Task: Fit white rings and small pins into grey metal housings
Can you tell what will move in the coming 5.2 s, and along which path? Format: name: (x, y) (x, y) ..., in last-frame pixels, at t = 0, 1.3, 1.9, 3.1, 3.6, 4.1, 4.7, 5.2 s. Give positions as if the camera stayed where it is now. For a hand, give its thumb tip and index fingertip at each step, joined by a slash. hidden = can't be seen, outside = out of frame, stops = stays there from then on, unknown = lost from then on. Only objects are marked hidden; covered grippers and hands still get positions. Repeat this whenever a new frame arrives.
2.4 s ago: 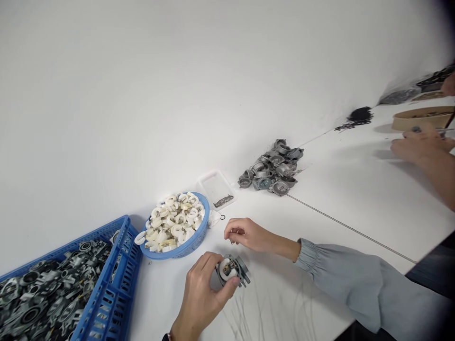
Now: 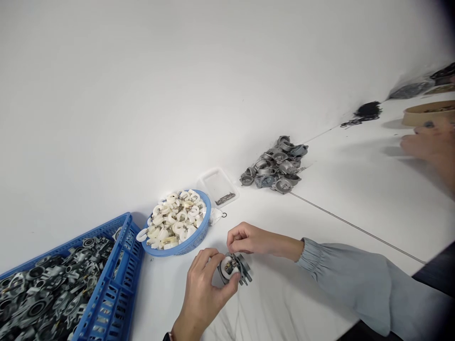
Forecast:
right hand: (231, 249)/(232, 254) (223, 237)/(230, 253) (236, 268)/(229, 256) (240, 271)/(233, 260) (240, 271)/(233, 260) (240, 264)/(231, 255) (241, 271)/(233, 259) (242, 272)/(232, 259)

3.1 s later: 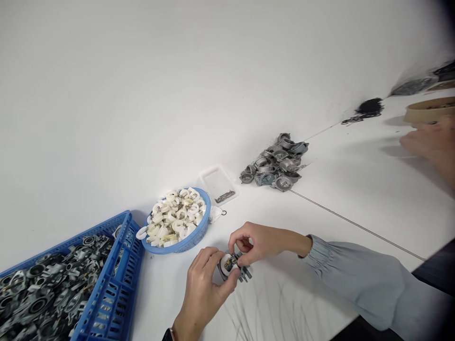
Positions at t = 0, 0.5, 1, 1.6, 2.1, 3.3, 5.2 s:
grey metal housing with white ring: (232, 267) (232, 267) (232, 267) (233, 267) (233, 267) (232, 248) hidden
left hand: (231, 265)/(228, 257) (231, 265)/(229, 257) (231, 270)/(229, 258) (232, 268)/(230, 258) (233, 269)/(230, 258) (223, 267)/(216, 247) (235, 273)/(227, 255)
right hand: (240, 268)/(233, 257) (240, 268)/(234, 257) (241, 261)/(232, 252) (242, 268)/(233, 256) (242, 269)/(232, 256) (242, 256)/(227, 244) unknown

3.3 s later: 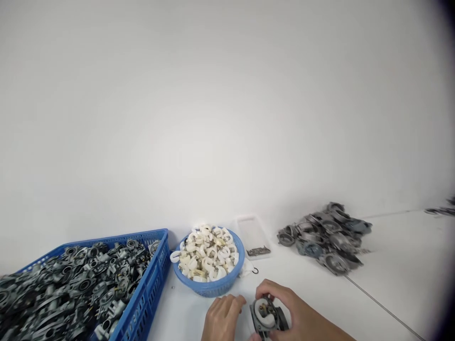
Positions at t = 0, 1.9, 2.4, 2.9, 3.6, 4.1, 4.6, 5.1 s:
grey metal housing with white ring: (267, 316) hidden hidden hidden (407, 306) (435, 303) (433, 301) (336, 265)
left hand: (258, 334)/(248, 305) outside/(258, 323) outside/(259, 326) outside/(263, 332) outside/(263, 330) outside/(264, 332) outside/(266, 336) outside/(258, 336)

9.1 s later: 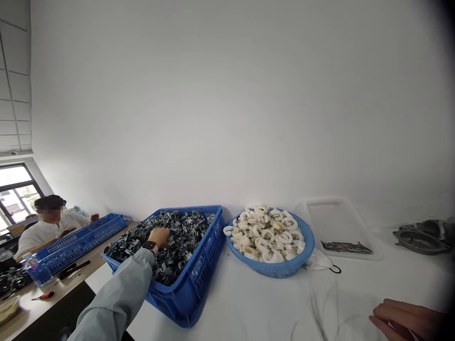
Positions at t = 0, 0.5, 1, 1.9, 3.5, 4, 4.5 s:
grey metal housing: hidden hidden (202, 226) (340, 334) outside outside outside
left hand: (169, 241)/(168, 235) (172, 237)/(170, 231) (204, 235)/(202, 211) outside/(323, 309) outside unknown

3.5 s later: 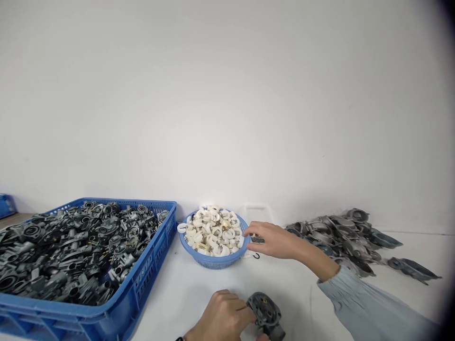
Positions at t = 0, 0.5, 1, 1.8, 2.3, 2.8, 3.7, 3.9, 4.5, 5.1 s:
white plastic ring: hidden hidden (233, 230) (271, 286) outside outside (271, 303) (264, 304) (264, 305) (264, 309)
right hand: (248, 244)/(245, 240) (232, 235)/(230, 235) (231, 235)/(232, 234) (264, 294)/(266, 293) (268, 296)/(263, 296) outside (283, 317)/(268, 302) (275, 320)/(263, 303) (278, 322)/(254, 297) (277, 242)/(266, 238)

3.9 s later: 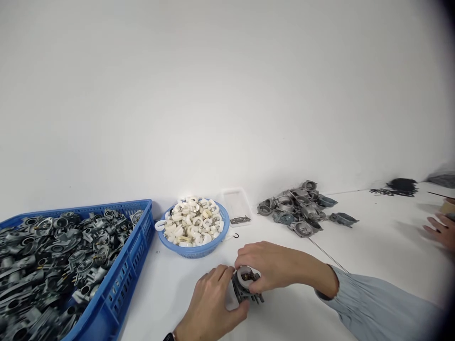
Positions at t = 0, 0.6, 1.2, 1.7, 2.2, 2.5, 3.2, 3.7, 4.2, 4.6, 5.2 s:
small metal pin: hidden hidden hidden hidden hidden (241, 211) (248, 263) (250, 267) stops
left hand: (240, 302)/(241, 274) (239, 292)/(242, 274) (243, 294)/(243, 274) (245, 295)/(243, 271) (245, 295)/(244, 272) (243, 294)/(245, 273) (246, 283)/(239, 271) (248, 282)/(238, 271) stops
right hand: (255, 288)/(244, 277) (258, 289)/(236, 275) (252, 221)/(242, 219) (238, 221)/(239, 217) (234, 218)/(237, 215) (242, 213)/(238, 214) (248, 262)/(242, 261) stops

